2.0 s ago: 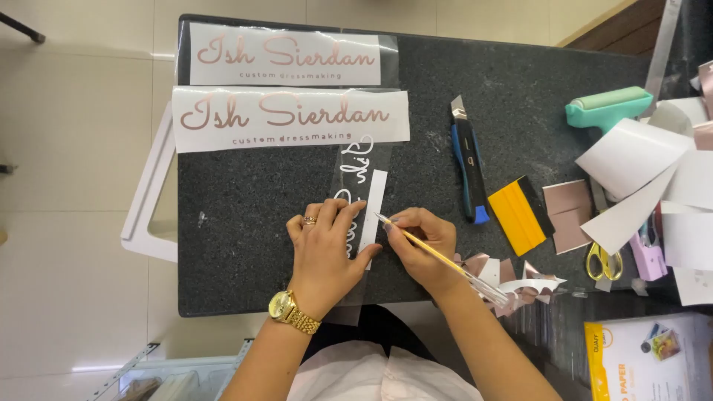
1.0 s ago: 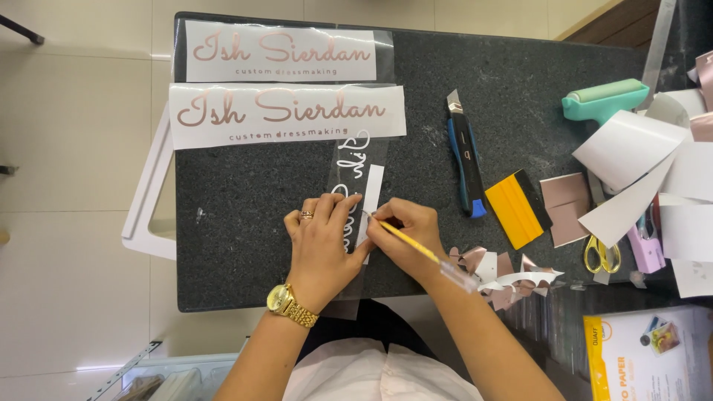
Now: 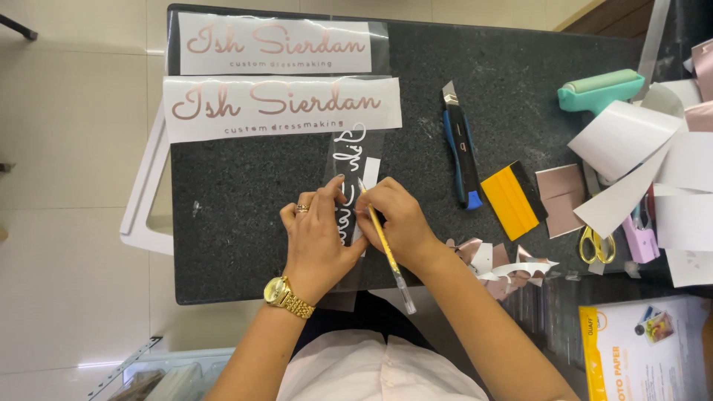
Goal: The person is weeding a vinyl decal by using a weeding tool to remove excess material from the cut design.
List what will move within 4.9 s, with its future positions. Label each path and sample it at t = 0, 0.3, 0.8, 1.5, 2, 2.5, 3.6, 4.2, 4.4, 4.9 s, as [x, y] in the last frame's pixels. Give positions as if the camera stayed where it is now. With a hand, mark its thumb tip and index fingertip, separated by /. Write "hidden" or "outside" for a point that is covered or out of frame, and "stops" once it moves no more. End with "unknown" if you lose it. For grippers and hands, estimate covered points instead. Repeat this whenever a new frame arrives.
yellow weeding pen: [385, 245] [370, 254] [519, 285] [422, 231] [420, 234] [398, 153] [361, 243] [515, 301] [484, 289] [517, 237]
yellow squeegee with black edge: [514, 200] [514, 200] [514, 200] [514, 200] [514, 200] [514, 200] [514, 200] [514, 200] [514, 200] [522, 175]
left hand: [365, 234]/[341, 178] [360, 231]/[342, 178] [364, 235]/[342, 179] [364, 235]/[346, 185] [364, 233]/[346, 185] [365, 237]/[346, 185] [355, 230]/[344, 185] [366, 237]/[343, 187] [364, 234]/[342, 187] [367, 236]/[353, 193]
right hand: [355, 212]/[357, 208] [355, 210]/[354, 213] [477, 244]/[481, 242] [372, 213]/[377, 219] [369, 214]/[375, 221] [354, 197]/[368, 197] [352, 213]/[349, 208] [497, 271]/[498, 265] [480, 260]/[483, 258] [497, 218]/[499, 215]

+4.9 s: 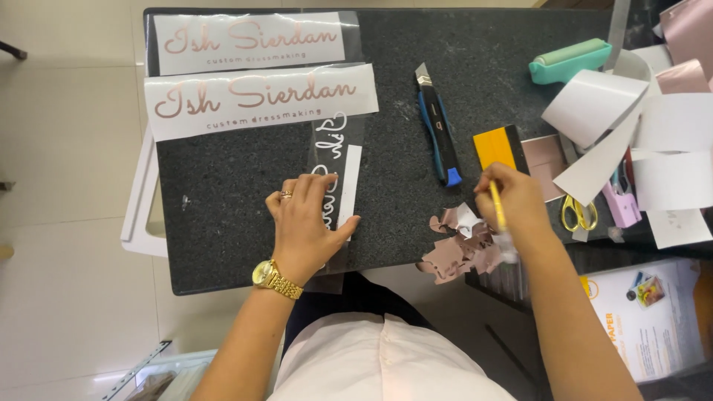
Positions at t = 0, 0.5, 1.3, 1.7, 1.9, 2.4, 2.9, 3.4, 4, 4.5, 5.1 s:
yellow weeding pen: [499, 212] [450, 217] [409, 227] [406, 227] [400, 235] [401, 234] [402, 234] [406, 227] [471, 281] [553, 282] [395, 215]
clear decal sheet with white lettering: [332, 198] [328, 199] [327, 195] [327, 194] [325, 195] [325, 196] [326, 196] [327, 195] [322, 197] [320, 201] [308, 198]
left hand: [353, 220]/[335, 179] [353, 227]/[339, 184] [343, 204]/[338, 186] [342, 205]/[337, 186] [341, 204]/[338, 186] [341, 205]/[338, 187] [343, 204]/[338, 187] [343, 204]/[338, 186] [342, 208]/[338, 190] [339, 208]/[334, 200] [318, 213]/[320, 201]
right hand: [480, 196]/[481, 192] [409, 177]/[406, 159] [356, 202]/[362, 207] [355, 204]/[361, 209] [350, 205]/[358, 215] [353, 203]/[359, 213] [354, 203]/[359, 211] [356, 202]/[361, 206] [434, 227]/[438, 231] [490, 260]/[482, 263] [370, 192]/[383, 180]

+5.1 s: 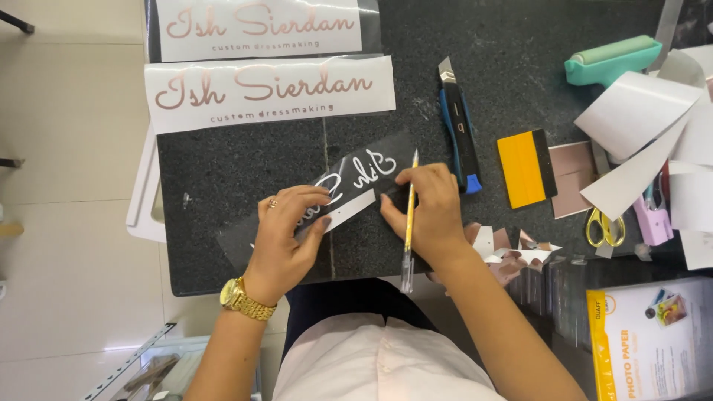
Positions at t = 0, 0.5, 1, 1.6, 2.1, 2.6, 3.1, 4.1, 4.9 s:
yellow weeding pen: [410, 221] [419, 230] [429, 242] [423, 240] [411, 254] [417, 248] [413, 250] [418, 244] [424, 232]
left hand: [329, 217]/[331, 205] [358, 211]/[351, 198] [359, 212]/[350, 196] [358, 212]/[349, 194] [355, 214]/[347, 194] [348, 207]/[348, 192] [348, 207]/[348, 192] [347, 210]/[353, 203] [342, 213]/[335, 188]
right hand: [385, 195]/[400, 183] [393, 204]/[406, 193] [373, 214]/[377, 209] [372, 213]/[373, 216] [365, 217]/[366, 221] [368, 213]/[369, 215] [365, 213]/[367, 216] [366, 211]/[368, 212] [399, 194]/[399, 183]

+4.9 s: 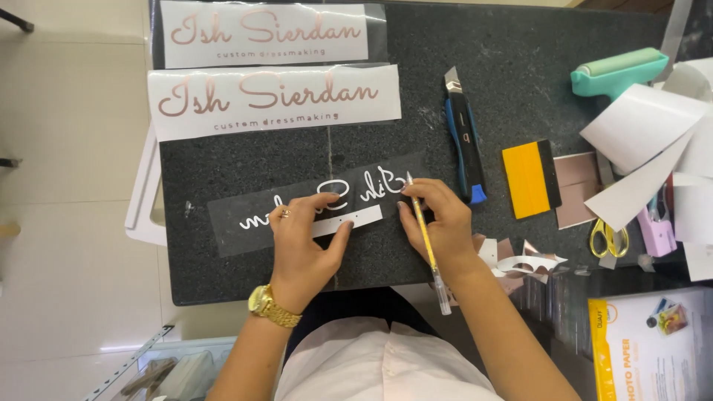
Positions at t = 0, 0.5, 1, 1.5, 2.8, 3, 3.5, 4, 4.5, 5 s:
yellow weeding pen: [427, 242] [425, 242] [428, 239] [480, 217] [480, 226] [483, 249] [477, 260] [465, 316] [557, 259] [541, 281]
clear decal sheet with white lettering: [320, 205] [318, 196] [317, 200] [320, 200] [334, 197] stops
clump of pink and white vinyl scraps: [513, 262] [513, 262] [513, 262] [513, 262] [513, 262] [513, 262] [513, 262] [513, 262] [481, 267] [480, 270]
left hand: [343, 223]/[337, 198] [229, 210]/[214, 179] [358, 216]/[353, 175] [360, 217]/[343, 168] [346, 248]/[363, 205] [358, 255]/[378, 211] [377, 276]/[402, 232] [370, 285]/[400, 256] [438, 244]/[459, 229] [481, 243]/[483, 239]
right hand: [401, 203]/[402, 192] [401, 201]/[405, 188] [404, 204]/[408, 189] [429, 187]/[442, 168] [448, 193]/[434, 177] [426, 208]/[432, 201] [406, 229]/[424, 225] [470, 265]/[466, 267] [503, 247]/[508, 236] [496, 251]/[506, 242]

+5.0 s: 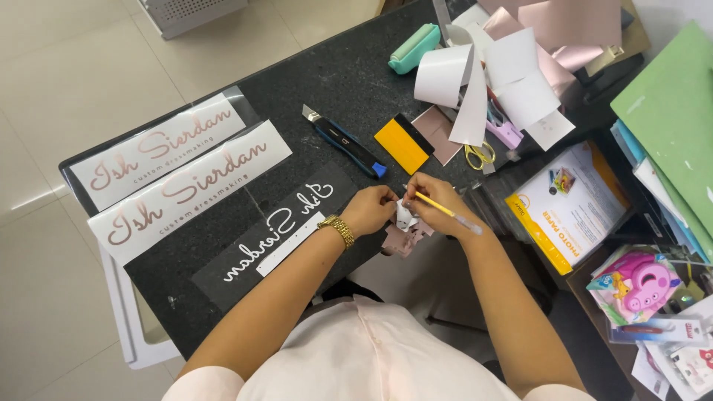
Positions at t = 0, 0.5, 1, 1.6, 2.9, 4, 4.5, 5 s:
yellow weeding pen: [442, 209] [412, 248] [437, 237] [428, 163] [324, 145] stops
clear decal sheet with white lettering: [275, 235] [275, 235] [275, 235] [275, 235] [251, 238] [282, 185] [288, 186] [284, 198]
left hand: [395, 207]/[397, 204] [390, 199]/[393, 204] [390, 200]/[392, 203] [334, 284]/[342, 247] [151, 252]/[125, 197] [177, 202]/[180, 192] [306, 242]/[286, 217] [297, 249]/[293, 240]
right hand: [406, 207]/[407, 198] [401, 211]/[400, 217] [425, 199]/[420, 204] [412, 171]/[403, 189] [280, 229]/[274, 241] [295, 165]/[288, 174] [307, 171]/[296, 171] [309, 176]/[296, 185]

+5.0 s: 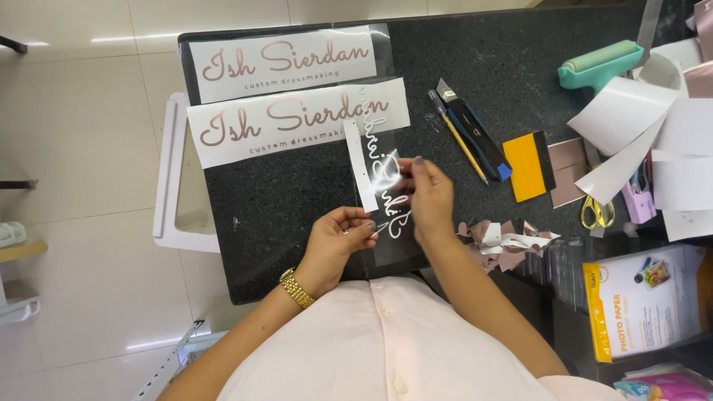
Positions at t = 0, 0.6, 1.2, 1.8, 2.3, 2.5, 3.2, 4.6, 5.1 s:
clear decal sheet with white lettering: [379, 169] [375, 175] [356, 175] [362, 186] [361, 173] [361, 160] hidden hidden hidden
yellow squeegee with black edge: [528, 166] [528, 166] [528, 166] [528, 166] [528, 166] [528, 166] [528, 166] [375, 140] [381, 136]
long white backing paper strip: [618, 163] [618, 163] [617, 159] [691, 158] [367, 250] [363, 208] [356, 182] [353, 196] [353, 194]
left hand: [373, 229]/[370, 216] [342, 230]/[347, 226] [306, 210]/[312, 210] [330, 240]/[330, 225] [346, 235]/[358, 223] [331, 208]/[334, 187] [324, 198]/[327, 191] [353, 278]/[341, 219] [350, 275]/[339, 218]
right hand: [417, 160]/[398, 161] [526, 173]/[530, 165] [594, 161]/[655, 165] [628, 188]/[629, 174] [384, 238]/[370, 182] [388, 162]/[387, 153] [367, 136]/[369, 108] [360, 152]/[392, 114] [369, 149]/[402, 113]

